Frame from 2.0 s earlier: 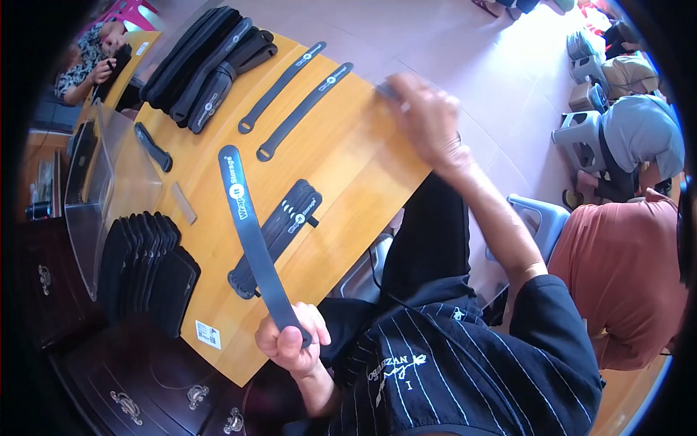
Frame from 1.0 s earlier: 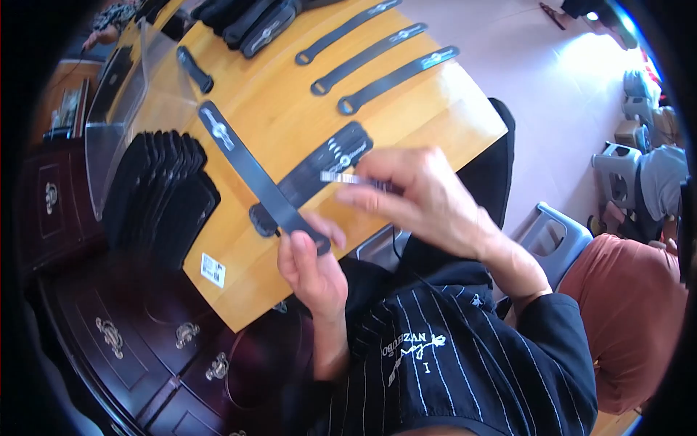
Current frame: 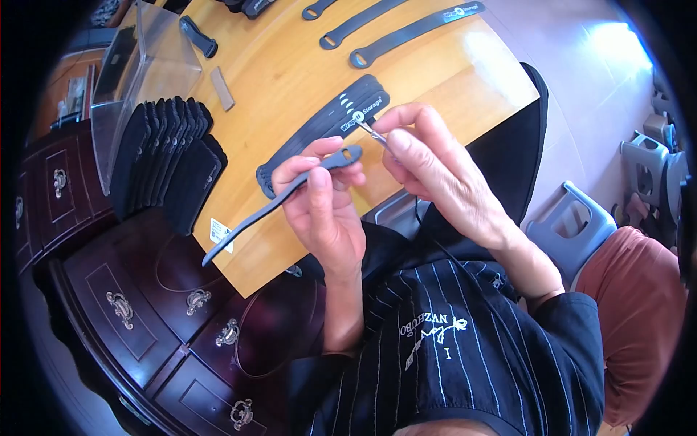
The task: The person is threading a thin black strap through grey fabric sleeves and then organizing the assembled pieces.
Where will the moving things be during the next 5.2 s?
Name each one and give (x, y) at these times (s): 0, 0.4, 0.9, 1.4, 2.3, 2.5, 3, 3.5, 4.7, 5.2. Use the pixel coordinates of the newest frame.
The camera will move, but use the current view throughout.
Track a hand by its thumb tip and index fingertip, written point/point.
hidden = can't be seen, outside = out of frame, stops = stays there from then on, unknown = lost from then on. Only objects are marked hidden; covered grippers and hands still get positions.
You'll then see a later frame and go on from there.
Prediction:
small screwdriver with clear handle: (378, 137) (369, 164) (362, 165) (361, 161) (367, 164) (363, 157) (386, 168) (372, 169) hidden hidden
grey logo strap: (272, 205) (282, 217) (296, 236) (351, 233) (372, 229) (385, 229) (280, 239) (286, 239) (349, 266) (302, 225)
left hand: (310, 173)/(305, 157) (325, 163)/(311, 148) (331, 166)/(315, 157) (338, 176)/(337, 169) (346, 177)/(352, 176) (351, 181)/(358, 182) (321, 174)/(300, 169) (332, 172)/(312, 166) (345, 181)/(355, 186) (357, 156)/(344, 150)
right hand: (393, 135)/(384, 140) (376, 172)/(371, 158) (371, 174)/(363, 157) (378, 168)/(369, 150) (380, 174)/(367, 175) (383, 168)/(377, 146) (394, 178)/(384, 166) (382, 181)/(366, 157) (386, 178)/(368, 155) (401, 184)/(363, 140)

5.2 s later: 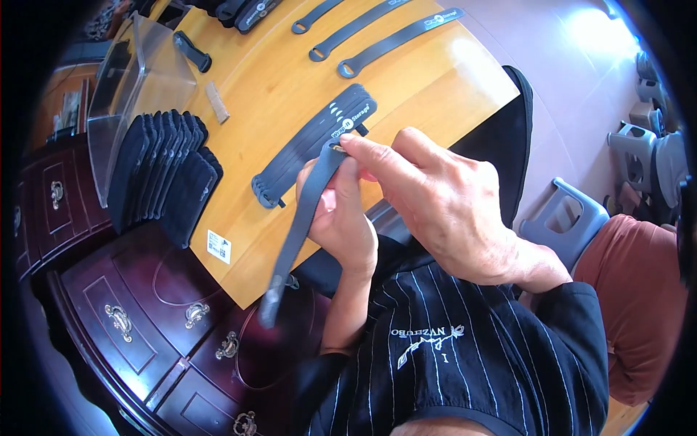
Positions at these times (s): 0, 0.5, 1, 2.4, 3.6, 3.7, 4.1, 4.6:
small screwdriver with clear handle: hidden hidden hidden hidden (367, 153) (348, 167) (378, 158) (482, 105)
grey logo strap: (298, 229) (262, 222) (228, 164) (252, 165) (245, 195) (260, 188) (295, 200) (390, 151)
grey logo strap: hidden hidden hidden (260, 171) (251, 202) (265, 197) (305, 205) (386, 175)
left hand: (348, 160)/(336, 155) (354, 165)/(346, 162) (347, 157)/(339, 162) (334, 169)/(344, 183) (282, 210)/(297, 203) (298, 203)/(313, 196) (358, 221)/(366, 240) (392, 221)/(381, 197)
right hand: (391, 183)/(353, 142) (399, 181)/(364, 141) (397, 183)/(367, 145) (378, 179)/(344, 135) (359, 240)/(324, 140) (341, 251)/(308, 160) (347, 201)/(340, 187) (423, 132)/(413, 133)

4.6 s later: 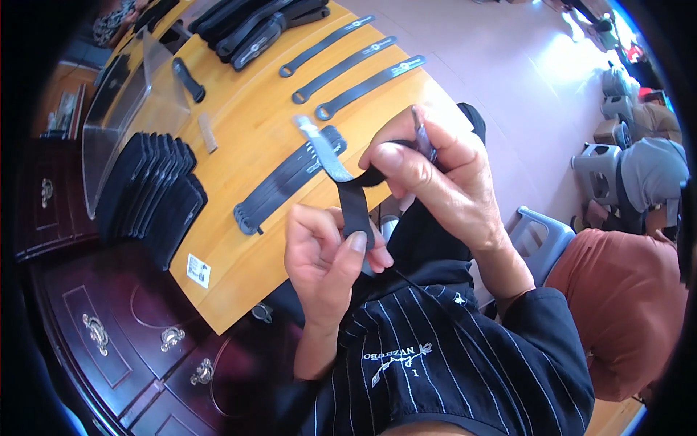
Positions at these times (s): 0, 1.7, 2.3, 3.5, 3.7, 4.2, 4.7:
small screwdriver with clear handle: (421, 136) (385, 121) (372, 121) (398, 138) (405, 130) (390, 130) (389, 129)
grey logo strap: (354, 180) (426, 96) (414, 103) stops
grey logo strap: (351, 198) (355, 235) (376, 247) (309, 209) (307, 207) (299, 203) (300, 201)
left hand: (356, 236)/(346, 217) (339, 285)/(344, 277) (350, 299)/(350, 285) (257, 251)/(259, 244) (256, 248)/(249, 241) (256, 240)/(248, 237) (258, 240)/(248, 238)
right hand: (376, 159)/(370, 161) (393, 125)/(400, 114) (364, 141)/(368, 120) (378, 167)/(379, 164) (381, 167)/(387, 162) (371, 152)/(378, 153) (371, 150)/(375, 150)

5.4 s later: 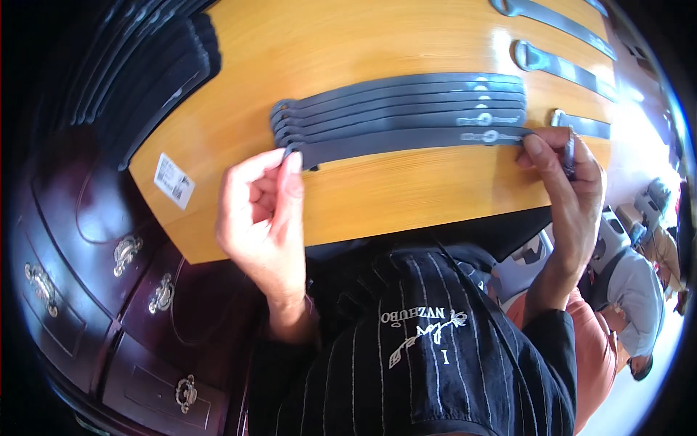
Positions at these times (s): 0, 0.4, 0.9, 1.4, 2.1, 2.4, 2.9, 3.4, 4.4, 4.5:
small screwdriver with clear handle: (570, 153) (546, 144) (542, 140) (541, 138) (550, 133) (558, 140) (460, 114) (575, 137) (530, 163) (550, 173)
grey logo strap: (585, 126) (585, 126) (585, 126) (585, 126) (585, 126) (585, 126) (585, 126) (559, 136) (411, 170) (413, 170)
left hand: (292, 165)/(275, 156) (280, 163)/(264, 160) (279, 160)/(262, 158) (280, 161)/(264, 159) (292, 157)/(273, 157) (266, 174)/(254, 170) (339, 143)/(328, 126) (410, 146)/(419, 132) (310, 201)/(310, 176) (295, 198)/(292, 171)
right hand: (528, 146)/(525, 138) (514, 135)/(521, 138) (509, 135)/(523, 137) (509, 134)/(524, 137) (517, 124)/(524, 121) (513, 131)/(525, 131) (452, 127)/(475, 122) (558, 141)/(569, 129) (512, 174)/(522, 162) (514, 174)/(526, 166)

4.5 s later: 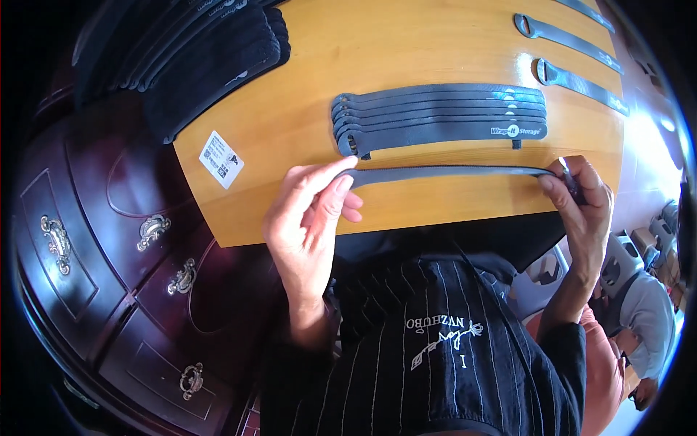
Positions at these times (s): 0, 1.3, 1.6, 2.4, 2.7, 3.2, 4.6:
small screwdriver with clear handle: (571, 180) (581, 162) (563, 152) (559, 148) (554, 140) (568, 136) (588, 88)
grey logo strap: (452, 170) (451, 147) (452, 144) (459, 141) (455, 140) (445, 141) (446, 137)
left hand: (346, 183)/(346, 158) (351, 155)/(334, 152) (335, 153)/(320, 154) (338, 150)/(319, 153) (334, 149)/(317, 149) (344, 145)/(323, 150) (330, 119)/(380, 115)
right hand: (540, 180)/(550, 174) (551, 158)/(555, 158) (538, 149)/(544, 152) (533, 141)/(547, 146) (530, 139)/(545, 144) (539, 136)/(550, 140) (574, 90)/(579, 81)

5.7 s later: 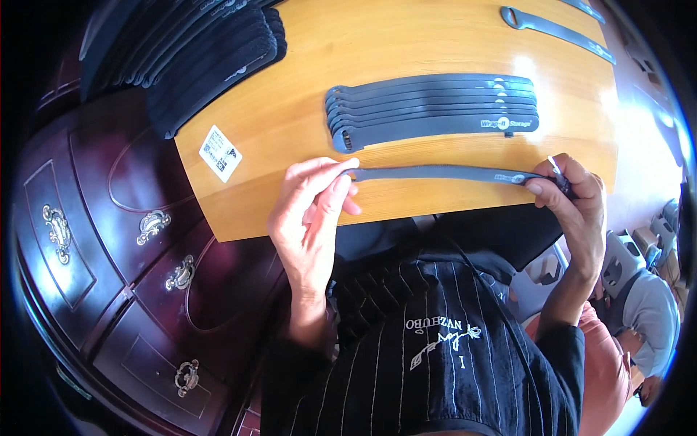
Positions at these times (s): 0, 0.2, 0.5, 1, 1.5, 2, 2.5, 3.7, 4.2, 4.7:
small screwdriver with clear handle: (560, 177) (571, 171) (578, 158) (576, 150) (567, 148) (556, 141) (553, 136) (563, 124) (488, 115) (548, 26)
grey logo strap: (446, 171) (447, 156) (447, 149) (445, 144) (445, 140) (447, 138) (445, 134) (441, 135) (458, 129) (458, 129)
left hand: (341, 180)/(345, 160) (345, 168)/(340, 150) (344, 159)/(332, 149) (345, 155)/(332, 148) (336, 157)/(322, 150) (330, 158)/(316, 151) (328, 155)/(315, 150) (328, 145)/(319, 146) (374, 125)/(392, 134) (324, 119)/(372, 107)
right hand: (529, 183)/(534, 177) (539, 172)/(539, 167) (541, 165)/(550, 163) (543, 156)/(551, 155) (534, 145)/(539, 145) (523, 143)/(536, 142) (522, 136)/(536, 140) (528, 133)/(541, 134) (477, 121)/(487, 131) (537, 35)/(547, 27)

